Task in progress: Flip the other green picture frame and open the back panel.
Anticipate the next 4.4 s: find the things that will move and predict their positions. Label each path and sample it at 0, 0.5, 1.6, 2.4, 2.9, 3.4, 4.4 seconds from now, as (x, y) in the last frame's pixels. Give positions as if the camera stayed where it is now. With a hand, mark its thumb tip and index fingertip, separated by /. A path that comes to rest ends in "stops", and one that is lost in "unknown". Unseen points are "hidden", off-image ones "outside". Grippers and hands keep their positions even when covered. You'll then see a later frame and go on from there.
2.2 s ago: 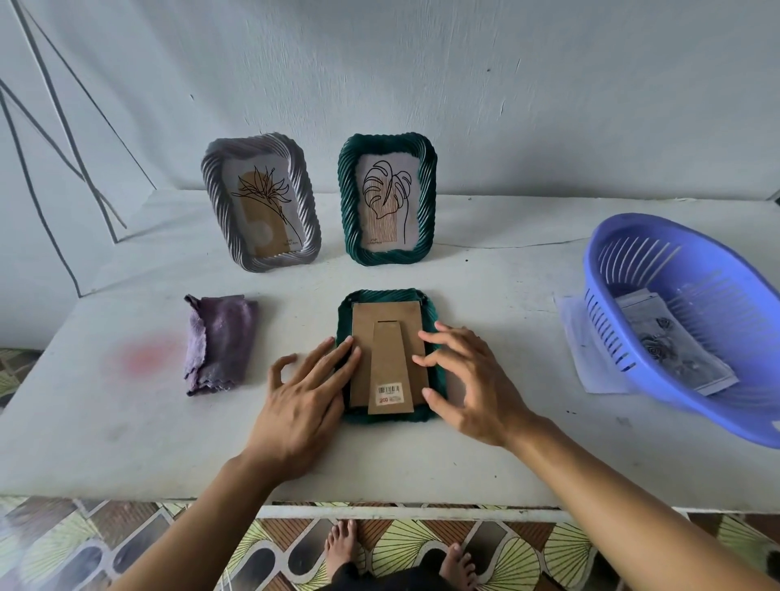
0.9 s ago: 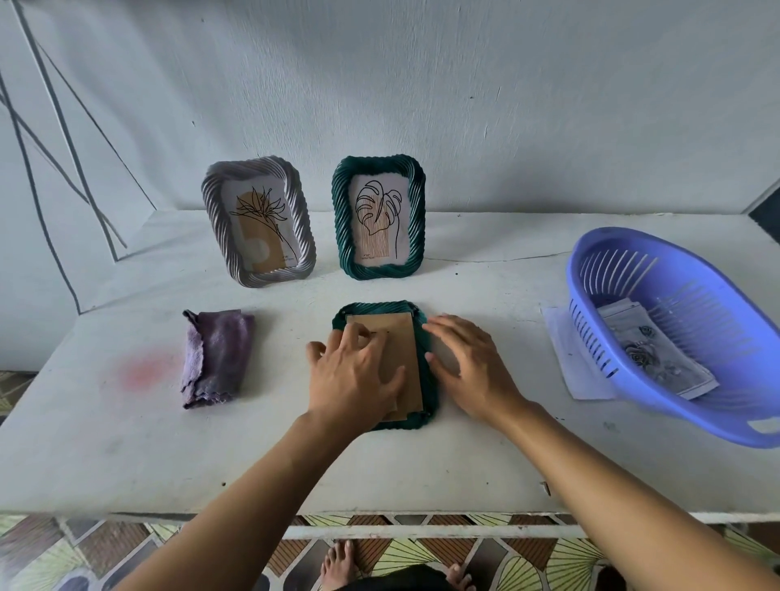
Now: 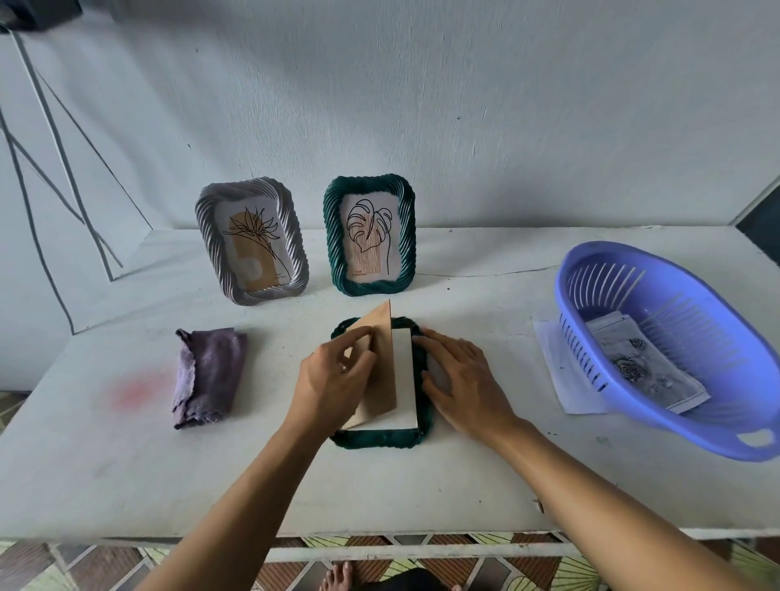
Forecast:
brown cardboard back panel: (372, 366) (282, 326) (294, 381) stops
white paper insert: (401, 384) (401, 384) (401, 384) (401, 384) (401, 384) (401, 384) (404, 347)
left hand: (366, 345)/(379, 329) (270, 313)/(284, 293) (308, 377)/(305, 360) (356, 355)/(354, 335) (364, 354)/(357, 317) (362, 361)/(359, 325) (385, 324)/(394, 302)
right hand: (426, 373)/(415, 339) (425, 372)/(411, 351) (427, 371)/(412, 350) (427, 367)/(415, 343) (407, 347)/(407, 325) (407, 348)/(409, 327) (553, 336)/(555, 297)

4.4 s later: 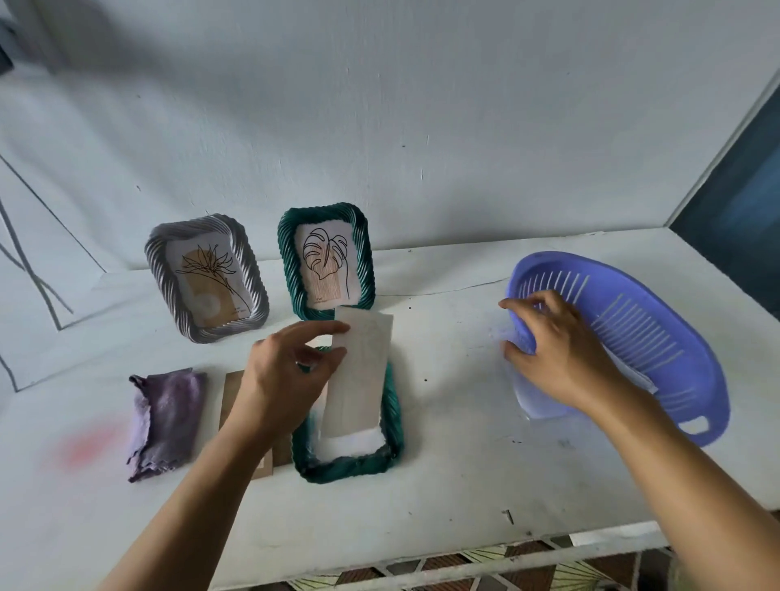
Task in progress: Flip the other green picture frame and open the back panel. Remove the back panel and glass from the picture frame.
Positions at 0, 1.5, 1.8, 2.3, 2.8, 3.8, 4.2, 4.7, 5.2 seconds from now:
white paper insert: (357, 373) (532, 374) (540, 376) (528, 390) stops
rose picture print: (634, 377) (634, 377) (634, 377) (634, 377) (634, 377) (587, 363) (593, 350) (514, 299) (396, 372)
purple plastic basket: (619, 345) (637, 335) (631, 336) (617, 340) (605, 346) stops
left hand: (341, 351)/(347, 328) (510, 374)/(502, 338) (523, 372)/(501, 339) (477, 327)/(481, 318) (550, 339)/(521, 294) (546, 338)/(515, 291) (547, 341)/(515, 296) (419, 343)/(425, 326) (302, 425)/(303, 400)
right hand: (506, 346)/(504, 308) (554, 313)/(547, 288) (545, 319)/(539, 293) (522, 341)/(527, 325) (577, 319)/(575, 317) (568, 342)/(585, 320) (573, 309)/(580, 308) (498, 265)/(499, 268) (397, 324)/(398, 320)

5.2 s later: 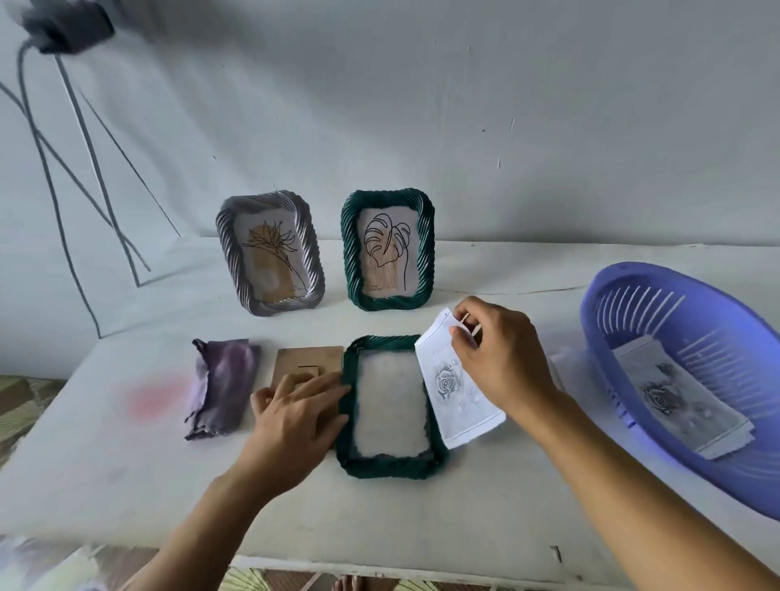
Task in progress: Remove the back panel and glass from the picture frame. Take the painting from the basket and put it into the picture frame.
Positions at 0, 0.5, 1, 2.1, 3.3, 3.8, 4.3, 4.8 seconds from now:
rose picture print: (453, 380) (420, 388) (393, 389) (391, 401) stops
left hand: (348, 414)/(350, 388) (409, 381)/(411, 363) (385, 372)/(375, 329) (374, 408)/(378, 376) (362, 414)/(372, 371) stops
right hand: (457, 325)/(458, 321) (445, 334)/(448, 333) (419, 347)/(415, 350) (415, 401)/(418, 372) (417, 424)/(416, 383) (418, 428)/(419, 392) (417, 431)/(417, 397) (418, 430)/(416, 404)

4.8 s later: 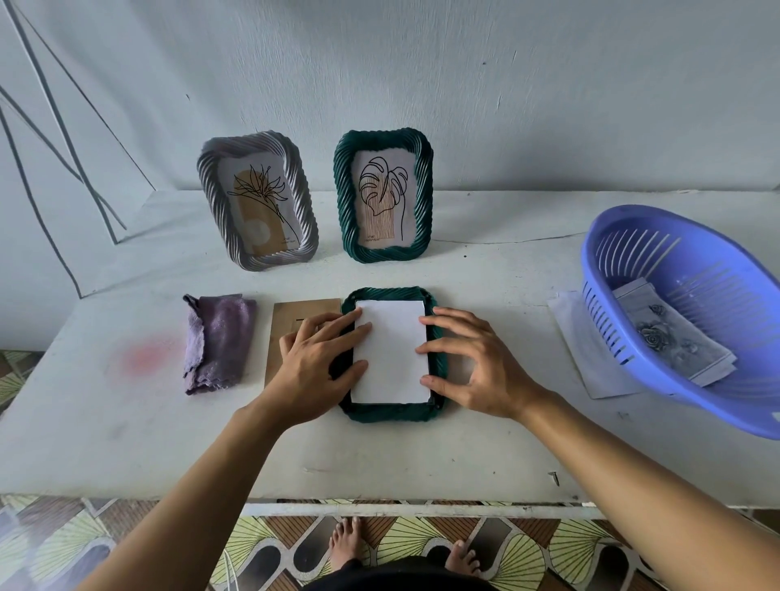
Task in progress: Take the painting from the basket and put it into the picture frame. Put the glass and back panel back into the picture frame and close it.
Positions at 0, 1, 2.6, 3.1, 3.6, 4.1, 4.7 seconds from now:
brown cardboard back panel: (303, 351) (302, 348) (386, 351) stops
rose picture print: (390, 351) (424, 352) (424, 352) (424, 352) hidden hidden hidden
left hand: (365, 360)/(372, 322) (311, 333)/(321, 330) (406, 333)/(399, 324) (408, 327)/(401, 325) (412, 331)/(404, 329) (410, 325)/(405, 322) (405, 421)/(409, 336)
right hand: (421, 376)/(419, 351) (422, 376)/(420, 350) (421, 377)/(425, 345) (432, 366)/(428, 349) (431, 364)/(431, 340) stops

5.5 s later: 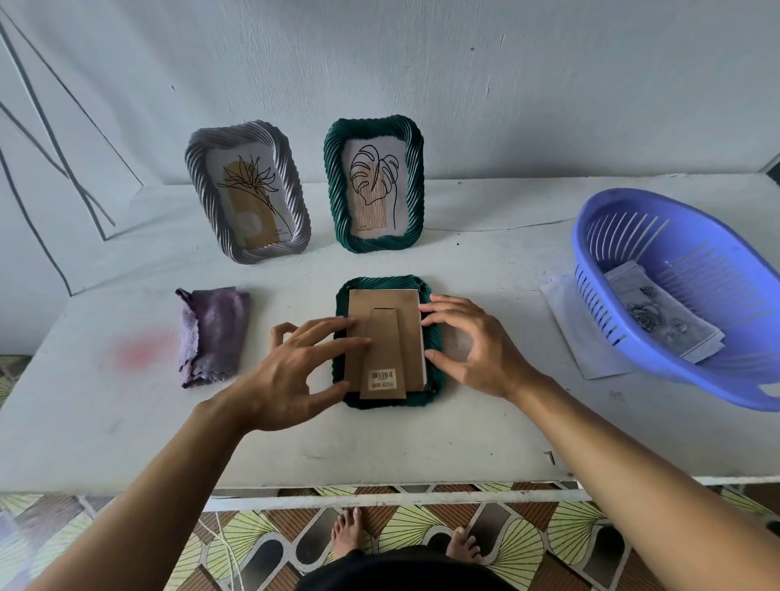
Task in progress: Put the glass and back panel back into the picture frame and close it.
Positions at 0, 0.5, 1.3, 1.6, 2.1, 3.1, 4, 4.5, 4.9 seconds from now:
left hand: (351, 382)/(369, 333) (361, 392)/(359, 335) (370, 395)/(358, 340) (361, 372)/(360, 337) (369, 347)/(362, 334) (394, 307)/(374, 285) (397, 306)/(375, 286) (399, 306)/(367, 288) (401, 304)/(364, 291)
right hand: (427, 350)/(424, 323) (426, 351)/(425, 325) (425, 348)/(423, 317) (419, 355)/(420, 319) (419, 354)/(419, 315) (418, 353)/(419, 311) stops

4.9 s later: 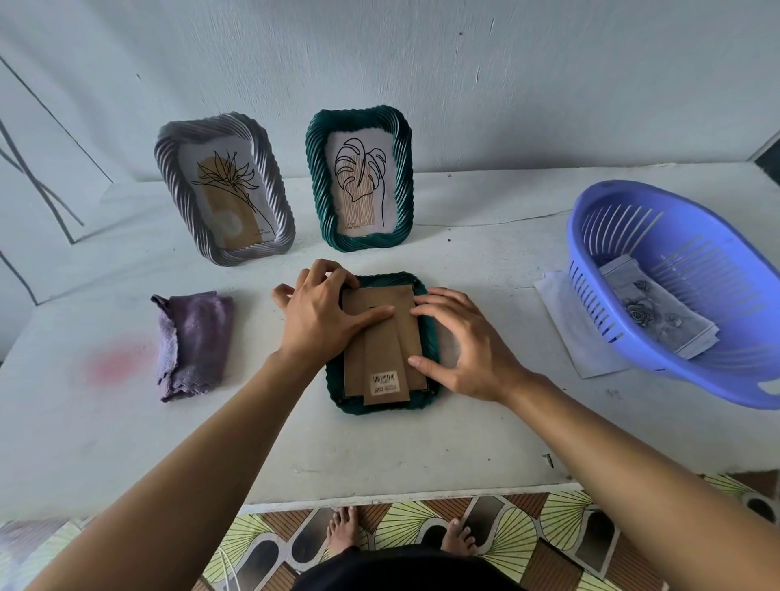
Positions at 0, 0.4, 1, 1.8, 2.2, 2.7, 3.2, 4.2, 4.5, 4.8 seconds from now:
left hand: (391, 306)/(353, 292) (368, 299)/(346, 285) (369, 309)/(341, 282) (368, 308)/(340, 280) (369, 305)/(342, 283) (368, 305)/(343, 283) (368, 309)/(341, 297) (348, 399)/(339, 386) (347, 400)/(340, 388) (366, 409)/(338, 388)
right hand: (411, 355)/(414, 310) (409, 355)/(413, 314) (402, 312)/(418, 315) (401, 308)/(411, 277) (400, 308)/(412, 278) (399, 310)/(408, 291) (400, 310)/(413, 285) (404, 318)/(403, 312) (419, 348)/(420, 326) (420, 383)/(436, 368)

